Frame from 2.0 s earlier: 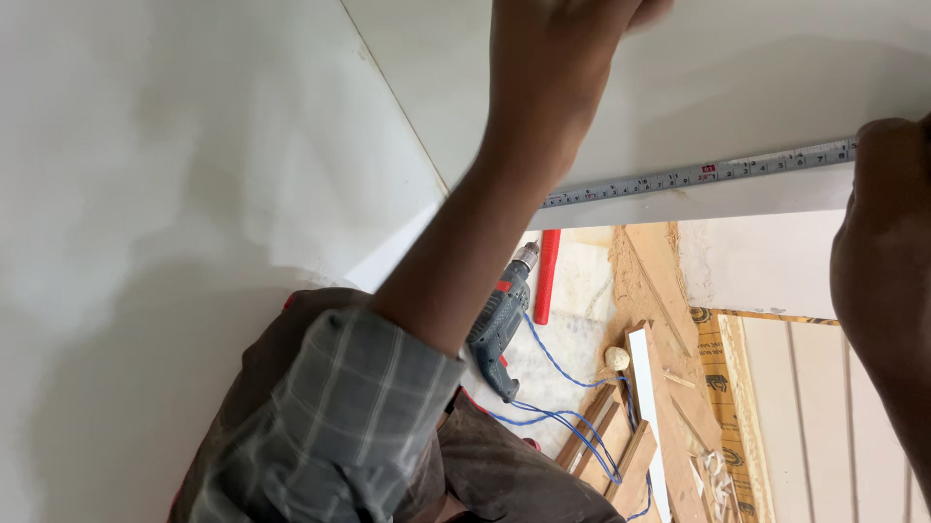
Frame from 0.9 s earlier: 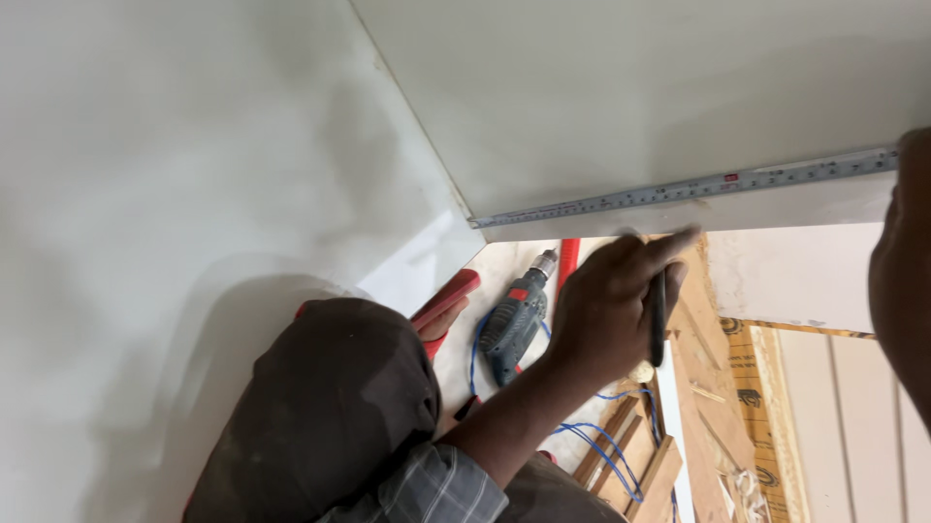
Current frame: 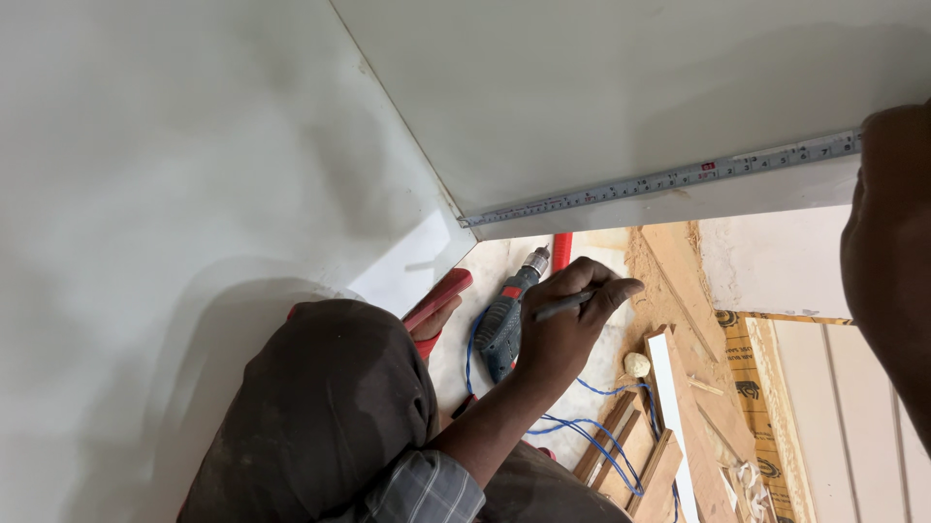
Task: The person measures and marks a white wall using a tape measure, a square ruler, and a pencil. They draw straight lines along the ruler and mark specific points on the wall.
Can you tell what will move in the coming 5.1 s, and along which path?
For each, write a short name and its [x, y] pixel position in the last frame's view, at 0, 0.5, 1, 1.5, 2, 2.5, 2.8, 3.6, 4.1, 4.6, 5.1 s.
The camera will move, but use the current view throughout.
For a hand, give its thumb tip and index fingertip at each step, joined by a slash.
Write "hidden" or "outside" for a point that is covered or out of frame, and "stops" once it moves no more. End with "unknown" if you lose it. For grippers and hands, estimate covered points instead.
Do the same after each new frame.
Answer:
black pencil: [570, 302] [572, 224] [579, 192] [594, 225] [604, 229] stops
left hand: [635, 281]/[612, 289] [619, 217]/[618, 192] [638, 193]/[624, 191] [649, 204]/[642, 177] [660, 208]/[656, 184] [661, 207]/[657, 184] [659, 208]/[658, 182] [663, 201]/[659, 180] stops
right hand: [854, 139]/[851, 174] [856, 141]/[853, 177] [869, 154]/[863, 186] [898, 175]/[886, 184] [895, 180]/[879, 187] [887, 164]/[875, 175] [885, 158]/[871, 171] [879, 147]/[866, 171] [875, 156]/[862, 180] [865, 150]/[862, 178] [856, 153]/[861, 182]

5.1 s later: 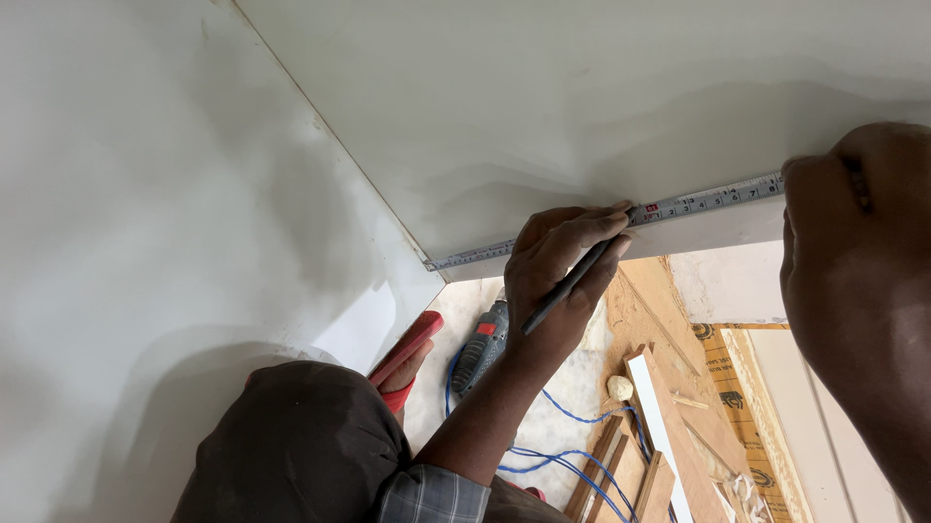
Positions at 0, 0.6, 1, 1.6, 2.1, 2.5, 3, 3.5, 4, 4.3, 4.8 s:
red tape measure: [652, 212] [653, 211] [654, 211] [657, 216] [696, 407] [544, 512] outside [584, 450] [646, 341] [754, 242] [735, 244]
black pencil: [577, 273] [581, 273] [581, 271] [586, 274] [623, 399] [615, 495] outside [717, 521] [762, 404] [802, 340] [789, 337]
left hand: [625, 238]/[620, 222] [630, 238]/[625, 222] [629, 237]/[623, 220] [633, 241]/[629, 225] [700, 400]/[696, 389] outside/[635, 514] outside [549, 475]/[544, 472] [613, 340]/[611, 351] [770, 200]/[772, 206] [731, 209]/[735, 209]
right hand: [809, 189]/[817, 218] [813, 188]/[818, 212] [815, 187]/[821, 218] [811, 202]/[816, 218] [752, 446]/[755, 442] [560, 495]/[550, 485] outside/[569, 498] [701, 503]/[706, 495] [726, 379]/[736, 381] [764, 299]/[779, 316] [748, 286]/[766, 307]

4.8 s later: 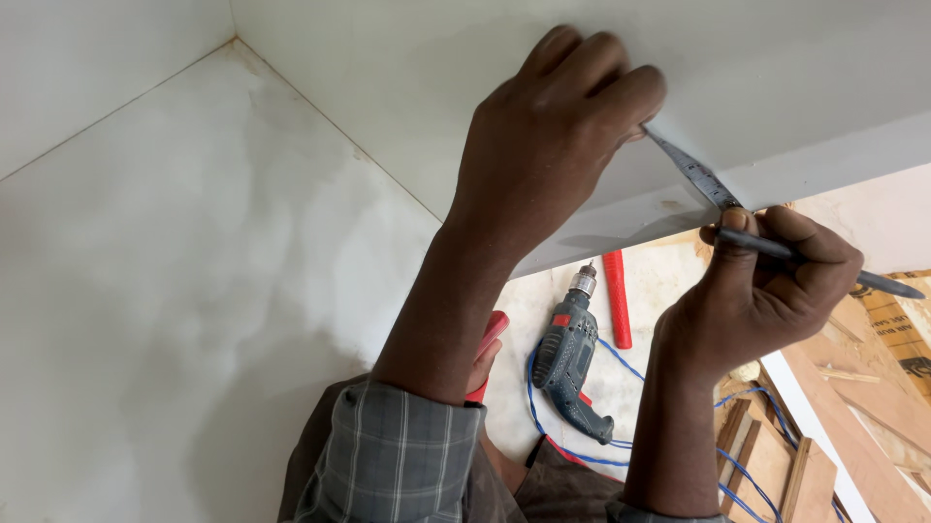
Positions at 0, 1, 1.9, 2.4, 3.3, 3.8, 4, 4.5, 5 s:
black pencil: [818, 261] [806, 268] [697, 304] [682, 287] [677, 284] [676, 284] [674, 285] [714, 342] [708, 346]
left hand: [640, 116]/[622, 115] [622, 112]/[619, 119] [611, 118]/[625, 115] [611, 112]/[624, 110] [619, 111]/[619, 111] [615, 115]/[615, 113] [617, 114]/[614, 113] [605, 113]/[610, 117] [637, 134]/[634, 125]
right hand: [741, 205]/[774, 227] [721, 214]/[750, 242] [673, 233]/[707, 247] [666, 208]/[683, 238] [660, 207]/[677, 238] [664, 206]/[676, 238] [661, 206]/[674, 237] [691, 242]/[718, 249] [713, 286]/[742, 279]

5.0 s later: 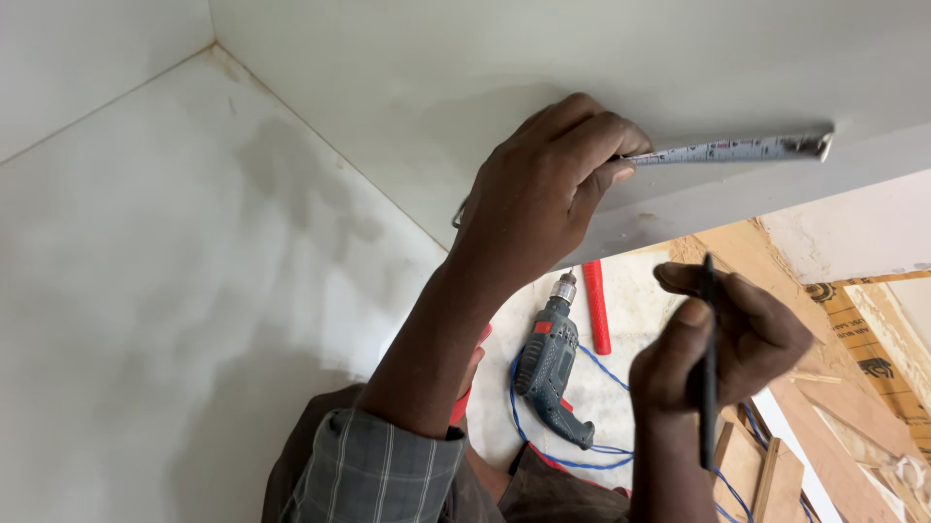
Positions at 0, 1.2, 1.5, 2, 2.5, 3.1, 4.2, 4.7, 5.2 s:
red tape measure: [662, 155] [581, 114] [559, 198] [385, 257] outside stops
black pencil: [707, 360] [643, 301] [641, 338] [659, 391] [652, 492] outside [698, 521] [865, 509] [851, 437]
dark metal square ruler: hidden hidden hidden outside outside outside hidden [842, 389] [803, 305]
left hand: [632, 154]/[630, 146] [604, 110]/[586, 123] [557, 95]/[538, 108] [338, 222]/[325, 234] outside outside unknown
right hand: [710, 301]/[737, 293] [644, 214]/[661, 237] [615, 268]/[630, 259] [630, 352]/[632, 335] [629, 470]/[629, 450] [711, 514]/[704, 485] [688, 497]/[671, 469] [847, 478]/[828, 422] [818, 373]/[818, 367]

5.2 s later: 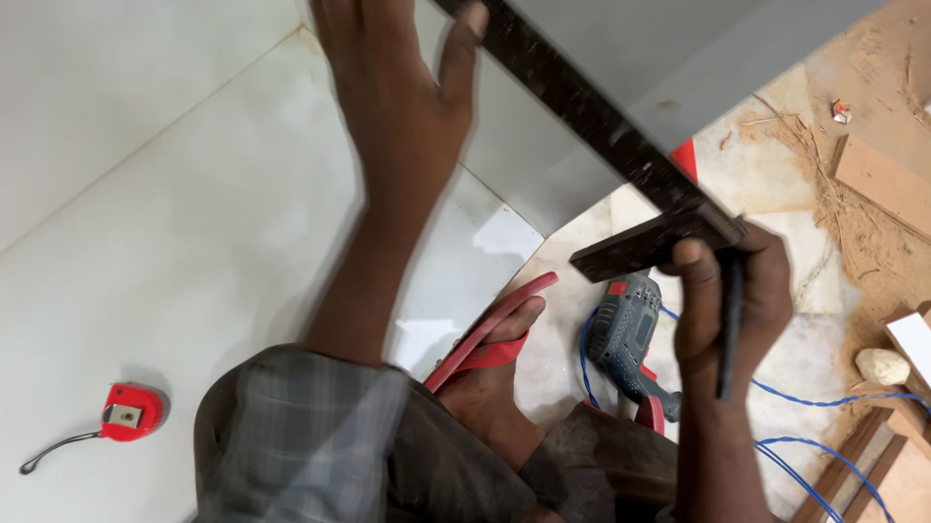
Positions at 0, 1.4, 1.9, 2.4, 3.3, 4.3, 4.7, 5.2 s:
black pencil: [730, 320] [719, 245] [724, 241] [707, 234] [714, 231] [690, 73] [676, 43] [677, 48]
dark metal square ruler: [611, 134] [617, 45] [619, 50] [590, 39] [588, 42] [546, 3] stops
left hand: [500, 36]/outside [636, 188]/[576, 9] [625, 183]/[575, 18] [649, 198]/[552, 12] [656, 191]/[546, 12] [649, 164]/outside stops
right hand: [687, 238]/[706, 237] [684, 160]/[717, 162] [686, 158]/[713, 155] [668, 155]/[693, 152] [669, 154]/[694, 152] [617, 38]/[632, 26] [600, 15]/outside [612, 21]/[616, 4]

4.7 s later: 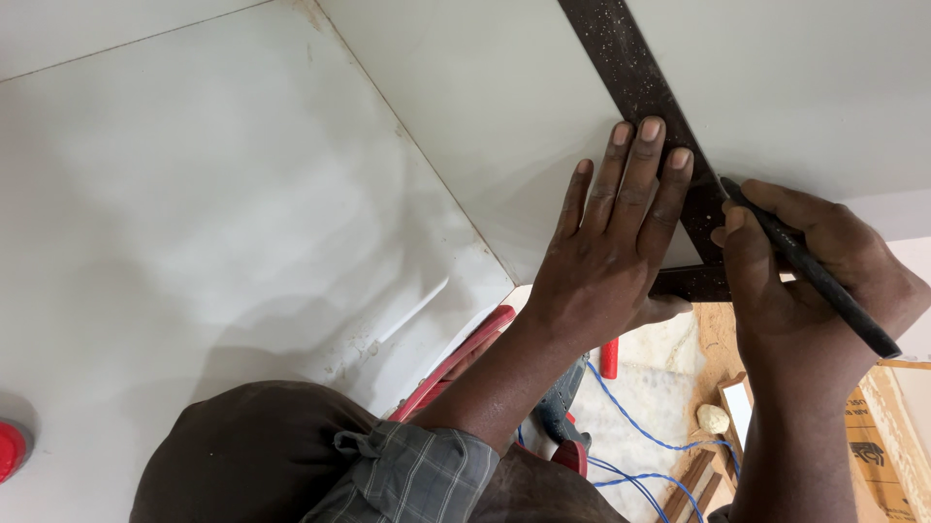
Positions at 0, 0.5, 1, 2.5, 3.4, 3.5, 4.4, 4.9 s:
black pencil: [810, 269] [806, 271] [803, 281] [787, 278] [799, 404] [776, 375] [765, 312] [768, 316]
dark metal square ruler: [689, 163] [688, 161] [695, 164] [698, 162] [696, 172] [699, 172] stops
right hand: [745, 208]/[760, 201] [749, 216]/[759, 205] [751, 224]/[760, 210] [746, 215]/[755, 206] [806, 349]/[810, 309] [785, 312]/[789, 294] [744, 270]/[752, 275] [759, 275]/[764, 270]

